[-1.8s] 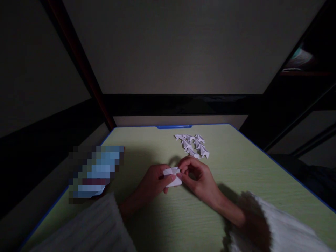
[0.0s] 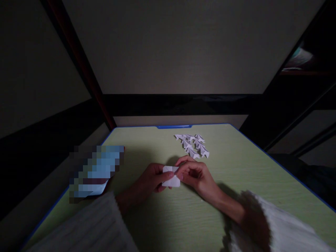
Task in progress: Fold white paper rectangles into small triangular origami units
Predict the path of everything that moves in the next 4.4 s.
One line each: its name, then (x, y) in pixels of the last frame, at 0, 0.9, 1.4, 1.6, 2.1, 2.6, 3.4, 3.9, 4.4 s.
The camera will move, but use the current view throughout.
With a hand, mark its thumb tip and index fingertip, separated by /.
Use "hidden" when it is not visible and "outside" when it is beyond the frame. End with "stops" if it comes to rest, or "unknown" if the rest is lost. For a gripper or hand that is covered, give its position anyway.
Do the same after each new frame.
right hand: (177, 175)/(177, 178) (179, 171)/(182, 172) (176, 174)/(181, 168) (174, 177)/(179, 173) (177, 174)/(180, 175) (176, 173)/(178, 172) (177, 174)/(178, 179) (175, 173)/(183, 171) (178, 171)/(182, 176)

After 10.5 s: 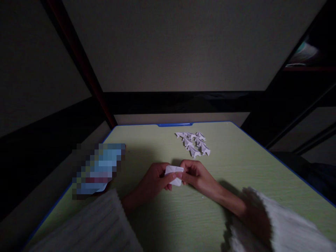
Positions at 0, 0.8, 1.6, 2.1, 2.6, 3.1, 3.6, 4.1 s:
right hand: (175, 174)/(181, 178) (180, 170)/(179, 165) (178, 171)/(172, 171) (177, 172)/(170, 172) (180, 173)/(172, 177) (178, 171)/(177, 172) stops

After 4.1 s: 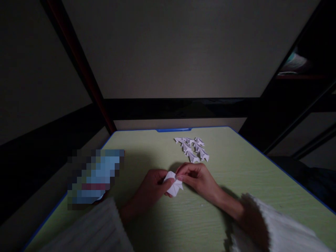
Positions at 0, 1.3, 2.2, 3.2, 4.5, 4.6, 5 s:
white folded paper square: (173, 183) (172, 183) (174, 189) (174, 191) (175, 193) (174, 192) (175, 177)
left hand: (175, 180)/(176, 187) (176, 181)/(174, 186) (179, 184)/(175, 192) (182, 188)/(177, 199) (183, 193)/(184, 200) (183, 191)/(185, 199) (178, 179)/(175, 185)
right hand: (176, 178)/(177, 179) (174, 177)/(178, 179) (174, 179)/(179, 186) (173, 184)/(182, 191) (176, 184)/(182, 194) (175, 182)/(181, 193) (176, 176)/(181, 184)

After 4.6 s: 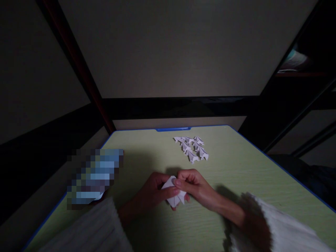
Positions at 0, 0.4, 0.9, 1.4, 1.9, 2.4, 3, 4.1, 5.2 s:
white folded paper square: (174, 191) (174, 176) (175, 175) (172, 176) (173, 178) (172, 180) (172, 184) (172, 177) (170, 184)
left hand: (182, 190)/(184, 199) (177, 178)/(175, 184) (175, 176)/(172, 183) (176, 179)/(174, 180) (175, 178)/(174, 181) (175, 176)/(177, 179) (176, 181)/(175, 186) (175, 177)/(175, 182) (174, 184)/(175, 187)
right hand: (174, 181)/(181, 192) (175, 175)/(180, 183) (171, 180)/(173, 183) (174, 177)/(180, 177) (177, 174)/(180, 170) (177, 176)/(174, 174) (174, 181)/(177, 179) (175, 179)/(178, 180) (177, 185)/(173, 185)

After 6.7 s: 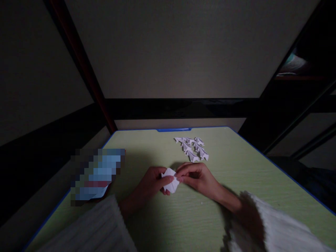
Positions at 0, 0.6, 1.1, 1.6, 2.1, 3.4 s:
right hand: (178, 180)/(174, 179) (176, 179)/(176, 180) (176, 178)/(177, 179) (175, 176)/(176, 179) (176, 175)/(176, 178) (176, 172)/(178, 175)

